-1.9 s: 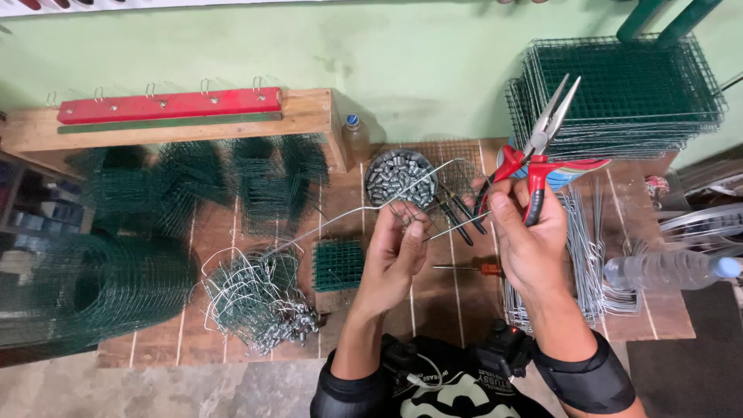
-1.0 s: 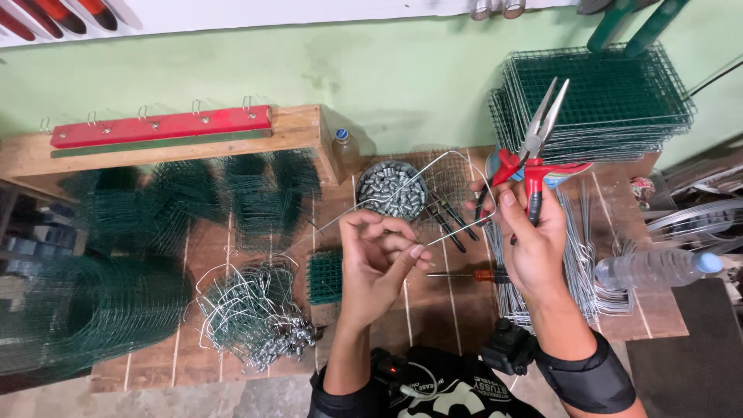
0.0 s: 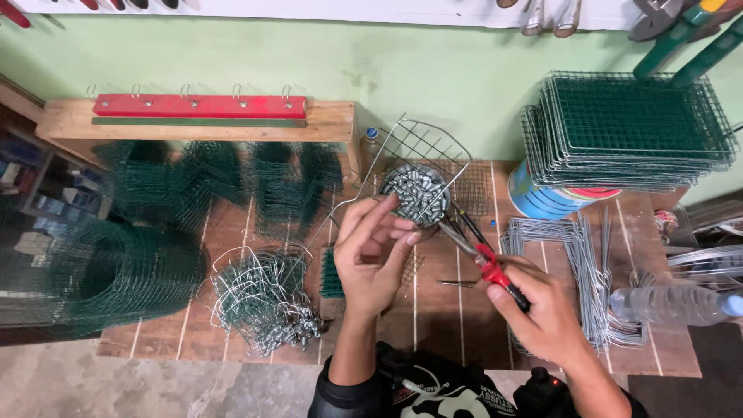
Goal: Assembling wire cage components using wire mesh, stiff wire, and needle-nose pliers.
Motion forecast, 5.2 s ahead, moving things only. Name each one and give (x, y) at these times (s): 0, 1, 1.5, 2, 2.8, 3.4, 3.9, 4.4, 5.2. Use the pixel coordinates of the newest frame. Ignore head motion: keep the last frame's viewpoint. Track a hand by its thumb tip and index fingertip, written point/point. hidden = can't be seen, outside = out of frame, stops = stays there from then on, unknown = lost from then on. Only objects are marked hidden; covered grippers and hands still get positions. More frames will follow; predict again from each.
red-handled needle-nose pliers: (484, 260) (466, 264) (464, 265) (458, 266) (445, 266) (446, 269) (451, 263) (458, 264) (465, 273)
bent wire frame with green mesh piece: (412, 180) (419, 185) (420, 188) (413, 190) (402, 192) (408, 219) (407, 199) (423, 211) (439, 230)
left hand: (414, 234)/(396, 197) (417, 241)/(401, 205) (416, 240)/(402, 207) (410, 242)/(393, 209) (398, 241)/(382, 210) (392, 242)/(403, 221) (397, 249)/(381, 214) (407, 277)/(395, 227) (415, 307)/(406, 246)
right hand: (491, 289)/(486, 283) (470, 287)/(475, 281) (466, 289)/(472, 283) (460, 291)/(466, 286) (447, 289)/(452, 282) (445, 287)/(451, 277) (446, 287)/(453, 274) (454, 273)/(466, 268) (447, 286)/(474, 268)

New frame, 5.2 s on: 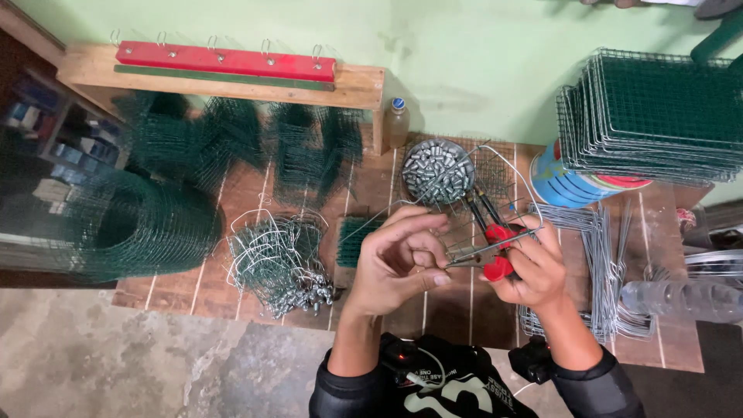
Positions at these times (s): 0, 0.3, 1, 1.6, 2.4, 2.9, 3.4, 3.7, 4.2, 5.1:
red-handled needle-nose pliers: (495, 253) (496, 260) (500, 271) (504, 271) (496, 273) (496, 272) (506, 268) (518, 272) (527, 278) (515, 278)
bent wire frame with green mesh piece: (476, 207) (475, 211) (478, 223) (483, 228) (476, 222) (473, 216) (489, 210) (504, 230) (512, 256) (491, 225)
left hand: (447, 282)/(444, 220) (451, 283)/(446, 225) (459, 274)/(449, 235) (461, 275)/(454, 241) (461, 266)/(451, 238) (467, 258)/(454, 234) (468, 278)/(469, 226) (470, 297)/(482, 240) (478, 313)/(499, 257) (478, 282)/(480, 233)
right hand: (475, 265)/(505, 249) (476, 270)/(502, 255) (485, 287)/(503, 274) (481, 290)/(506, 273) (483, 285)/(503, 277) (484, 283)/(496, 277) (490, 283)/(506, 271) (491, 281)/(521, 264) (520, 296)/(543, 274) (492, 289)/(519, 279)

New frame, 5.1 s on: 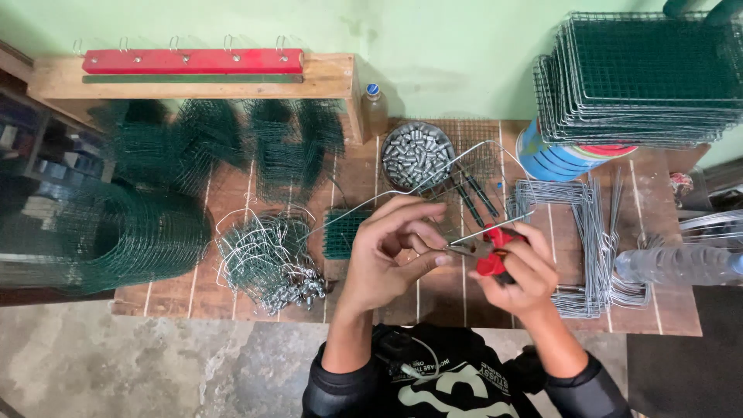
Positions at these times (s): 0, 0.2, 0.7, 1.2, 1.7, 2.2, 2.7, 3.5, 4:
red-handled needle-nose pliers: (490, 252) (483, 252) (479, 252) (486, 241) (563, 166) (519, 191) (485, 237) (491, 249) (489, 245)
bent wire frame with green mesh piece: (459, 200) (454, 192) (449, 187) (422, 173) (452, 194) (433, 218) (391, 223) (386, 233) (391, 227)
left hand: (446, 258)/(442, 209) (445, 249)/(437, 206) (446, 235)/(434, 200) (430, 223)/(416, 180) (442, 242)/(452, 219) (439, 250)/(447, 221) (414, 240)/(412, 211) (410, 261)/(389, 279) (413, 257)/(386, 270)
right hand: (467, 265)/(494, 253) (463, 269)/(487, 259) (469, 267)/(483, 263) (478, 262)/(485, 250) (517, 202)/(526, 204) (487, 224)/(513, 246) (483, 265)/(486, 249) (481, 265)/(499, 260) (480, 263)/(497, 255)

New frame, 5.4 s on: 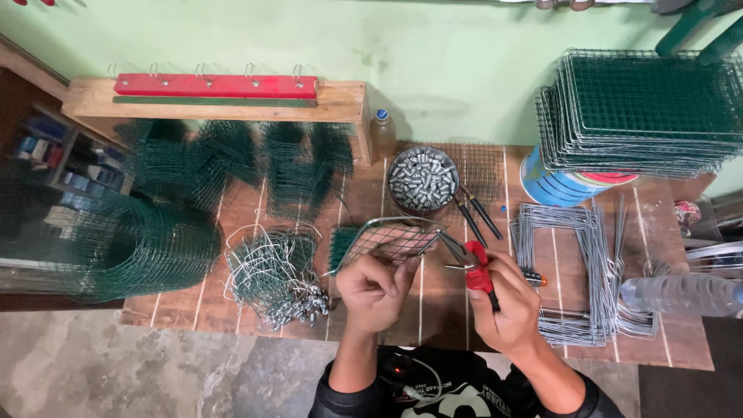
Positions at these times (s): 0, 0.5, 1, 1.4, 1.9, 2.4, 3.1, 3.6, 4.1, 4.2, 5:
red-handled needle-nose pliers: (475, 262) (470, 263) (479, 257) (491, 256) (499, 263) (504, 276) (502, 283) (518, 290) (552, 297) (555, 297) (522, 281)
bent wire frame with green mesh piece: (390, 240) (399, 261) (396, 240) (408, 229) (427, 244) (438, 262) (431, 259) (443, 269) (467, 277) (473, 279) (450, 251)
left hand: (409, 264)/(389, 283) (428, 271)/(415, 280) (413, 255)/(418, 267) (415, 258)/(398, 263) (423, 281)/(401, 269) (430, 298)/(411, 281) (434, 292)/(408, 285) (451, 298)/(421, 296) (482, 299)/(456, 313) (492, 301)/(468, 314) (465, 276)/(434, 278)
right hand: (469, 281)/(476, 274) (475, 284)/(471, 276) (479, 278)/(479, 272) (476, 279)/(491, 267) (481, 279)/(507, 264) (486, 308)/(510, 272) (477, 299)/(504, 280) (490, 306)/(523, 293) (530, 301)/(547, 294) (537, 301)/(553, 297) (501, 289)/(513, 280)

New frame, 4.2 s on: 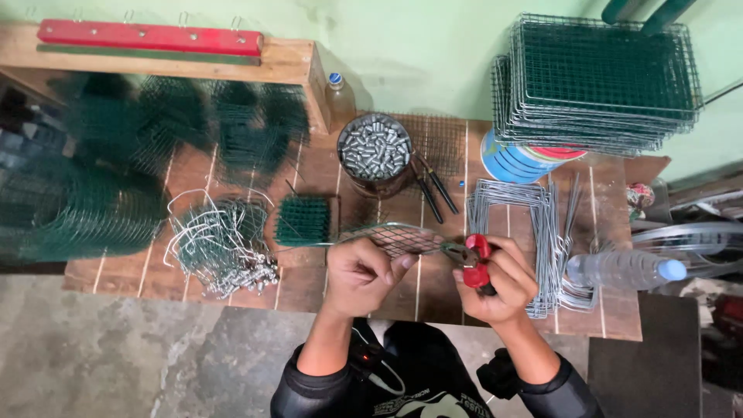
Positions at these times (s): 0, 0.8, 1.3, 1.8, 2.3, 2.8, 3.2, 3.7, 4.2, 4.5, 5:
red-handled needle-nose pliers: (474, 259) (443, 243) (432, 233) (435, 204) (455, 187) (458, 176) (457, 170) (455, 165) (463, 163) (462, 164) (463, 171)
bent wire frame with green mesh piece: (395, 240) (374, 212) (362, 200) (362, 166) (393, 157) (390, 153) (381, 147) (371, 147) (372, 158) (370, 159) (362, 141)
left hand: (409, 261)/(384, 273) (383, 236)/(352, 237) (363, 223)/(335, 229) (361, 199)/(354, 165) (342, 214)/(349, 196) (336, 189)/(315, 154) (350, 180)/(354, 157) (337, 180)/(327, 128) (343, 198)/(339, 145) (340, 196)/(331, 144) (341, 184)/(345, 142)
right hand: (456, 262)/(472, 258) (423, 251)/(436, 242) (417, 236)/(424, 237) (424, 215)/(429, 217) (444, 203)/(451, 202) (447, 189)/(455, 190) (447, 185)/(455, 186) (446, 178)/(457, 176) (457, 179)/(477, 177) (456, 182)/(475, 178) (459, 188)/(465, 181)

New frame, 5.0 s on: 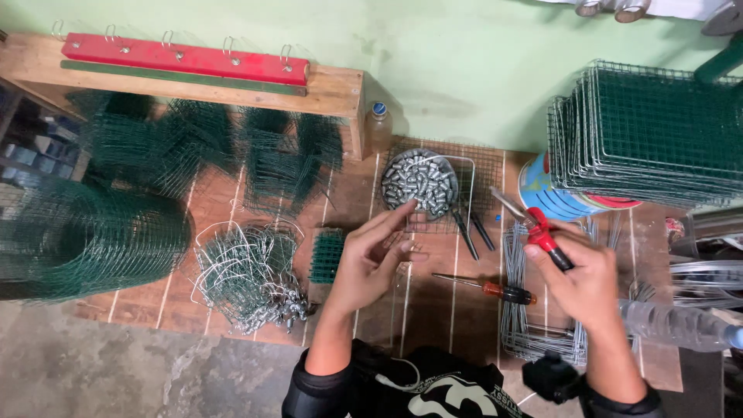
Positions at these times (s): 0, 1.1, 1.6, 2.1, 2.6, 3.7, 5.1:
red-handled needle-nose pliers: (534, 229) (537, 229) (534, 228) (534, 233) (638, 188) (535, 206) (545, 218)
bent wire frame with green mesh piece: (434, 200) (472, 201) (480, 198) (480, 200) (481, 238) (476, 264) (490, 189)
left hand: (406, 244)/(415, 201) (436, 240)/(428, 209) (438, 231)/(438, 217) (441, 236)/(444, 215) (451, 248)/(454, 236) (463, 253)/(456, 253) (450, 211)/(448, 190)
right hand: (530, 248)/(535, 239) (506, 250)/(531, 276) (503, 251)/(523, 275) (503, 257)/(531, 280) (556, 221)/(599, 251) (507, 240)/(533, 253) (510, 246)/(540, 268)

